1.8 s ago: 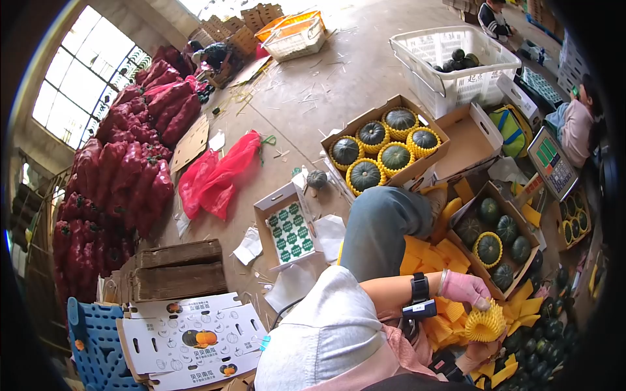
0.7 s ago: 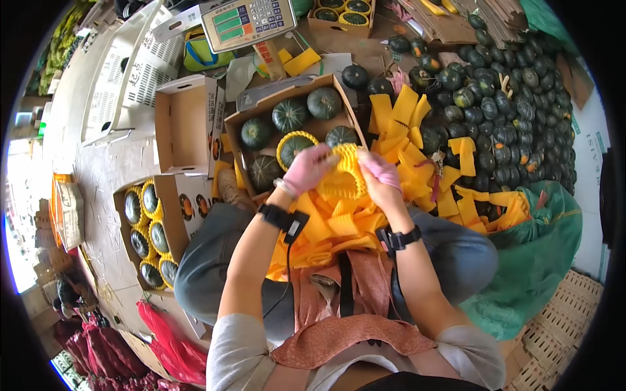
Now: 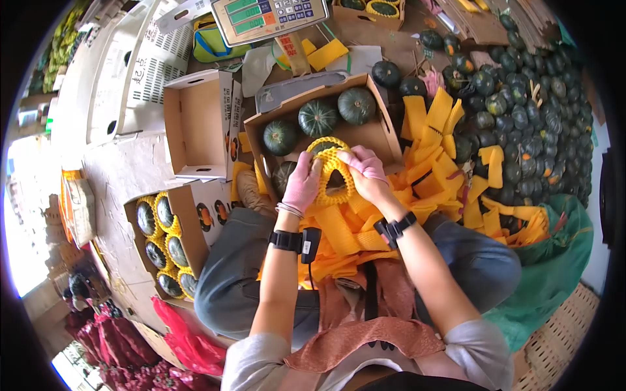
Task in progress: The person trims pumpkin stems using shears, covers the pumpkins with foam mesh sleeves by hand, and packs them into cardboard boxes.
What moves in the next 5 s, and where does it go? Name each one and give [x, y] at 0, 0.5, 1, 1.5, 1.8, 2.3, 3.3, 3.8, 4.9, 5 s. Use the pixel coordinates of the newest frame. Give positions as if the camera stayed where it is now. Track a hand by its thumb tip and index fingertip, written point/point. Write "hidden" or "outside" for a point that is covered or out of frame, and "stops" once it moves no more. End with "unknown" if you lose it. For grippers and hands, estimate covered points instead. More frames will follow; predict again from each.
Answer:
dark green pumpkin: [335, 176] [330, 162] [327, 165] [370, 135] [363, 150] [372, 152] stops
yellow foam mesh sleeve: [333, 176] [330, 162] [327, 165] [368, 137] [361, 152] [372, 152] stops
yellow foam mesh sleeve: hidden hidden hidden hidden [331, 222] [343, 280] [379, 282] [390, 283] [354, 112] [354, 114]
left hand: [321, 162]/[320, 159] [306, 146]/[306, 148] [306, 163]/[309, 150] [352, 220]/[333, 220] [342, 230]/[329, 230] [341, 260]/[336, 242] [342, 305]/[359, 294] [382, 292]/[378, 290] [355, 95]/[353, 95] [351, 94]/[348, 94]
right hand: [344, 157]/[348, 157] [343, 132]/[340, 131] [337, 156]/[338, 143] [358, 151]/[362, 127] [362, 169]/[360, 133] [348, 281]/[340, 280] [405, 275]/[404, 243] [388, 264]/[388, 260] [367, 100]/[361, 97] [368, 103]/[362, 97]

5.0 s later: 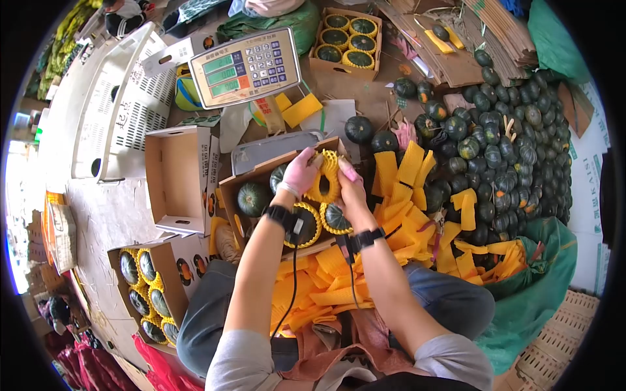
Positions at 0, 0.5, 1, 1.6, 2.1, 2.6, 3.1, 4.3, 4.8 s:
dark green pumpkin: [325, 181] [298, 234] [295, 230] [291, 232] [320, 169] [325, 172] stops
dark green striped pumpkin: [280, 178] [280, 178] [280, 178] [280, 178] [280, 178] [289, 180] [332, 225] [333, 237] [333, 237]
yellow foam mesh sleeve: [325, 177] [297, 227] [296, 228] [291, 229] [315, 167] [325, 172] stops
yellow foam mesh sleeve: hidden hidden hidden hidden hidden hidden [404, 212] [348, 337] [348, 345]
left hand: [322, 158]/[319, 157] [273, 221]/[272, 220] [266, 220]/[265, 217] [297, 256]/[274, 219] [301, 193]/[288, 165] [301, 193]/[277, 162] [350, 254]/[350, 241] [334, 348]/[327, 342] [342, 354]/[344, 345]
right hand: [338, 168]/[333, 161] [305, 211]/[302, 209] [303, 206]/[318, 210] [296, 233]/[299, 214] [308, 183]/[315, 150] [362, 161]/[373, 158] [409, 201]/[419, 207] [345, 351]/[354, 345] [357, 360]/[362, 364]

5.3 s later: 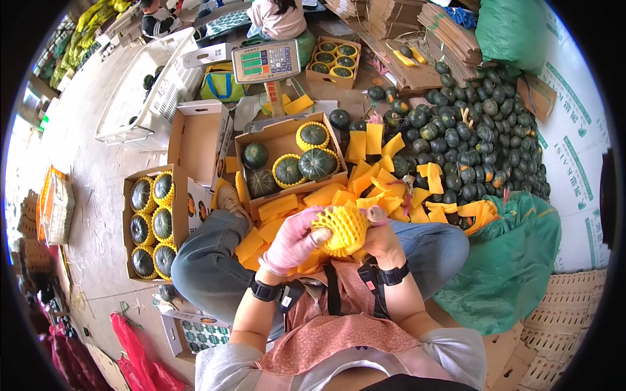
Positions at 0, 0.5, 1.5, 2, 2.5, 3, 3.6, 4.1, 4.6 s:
dark green striped pumpkin: [317, 164] [317, 164] [317, 164] [317, 164] [314, 170] [290, 166] [289, 167] [288, 135] [281, 138]
yellow foam mesh sleeve: [340, 231] [351, 233] [344, 230] [330, 236] [315, 171] [289, 165] [290, 168] [285, 135] [278, 138]
left hand: [331, 235]/[335, 219] [337, 234]/[340, 226] [347, 229]/[340, 217] [307, 206]/[322, 212] [306, 159]/[305, 158] [273, 157]/[273, 160] [266, 160]/[262, 154] [259, 140]/[270, 139] [267, 159]/[255, 141]
right hand: [354, 232]/[352, 209] [367, 232]/[369, 190] [342, 225]/[350, 194] [357, 226]/[342, 213] [327, 161]/[322, 159] [300, 150]/[296, 145] [302, 143]/[312, 150] [278, 150]/[292, 119] [275, 153]/[276, 131]

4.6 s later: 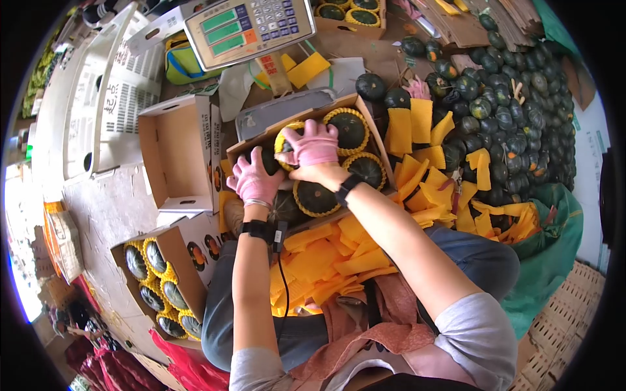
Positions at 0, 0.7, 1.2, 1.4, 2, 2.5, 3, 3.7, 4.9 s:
dark green pumpkin: [260, 164] [347, 191] [347, 203] [347, 203] [347, 203] [347, 203] [347, 203] [341, 200] [321, 199]
yellow foam mesh sleeve: hidden [407, 185] [407, 261] [377, 278] [389, 292] [387, 309] [379, 334] [342, 200] [322, 202]
left hand: [281, 173]/[256, 148] [349, 212]/[362, 189] [395, 274]/[391, 269] [385, 295]/[379, 288] [384, 305]/[378, 296] [383, 325]/[380, 308] [363, 336]/[367, 325] [330, 171]/[326, 170] [302, 198]/[300, 183]
right hand: [291, 168]/[287, 134] [413, 181]/[412, 170] [387, 286]/[399, 273] [395, 282]/[395, 272] [398, 294]/[406, 286] [389, 301]/[397, 271] [392, 326]/[384, 312] [355, 183]/[352, 188] [332, 190]/[332, 174]

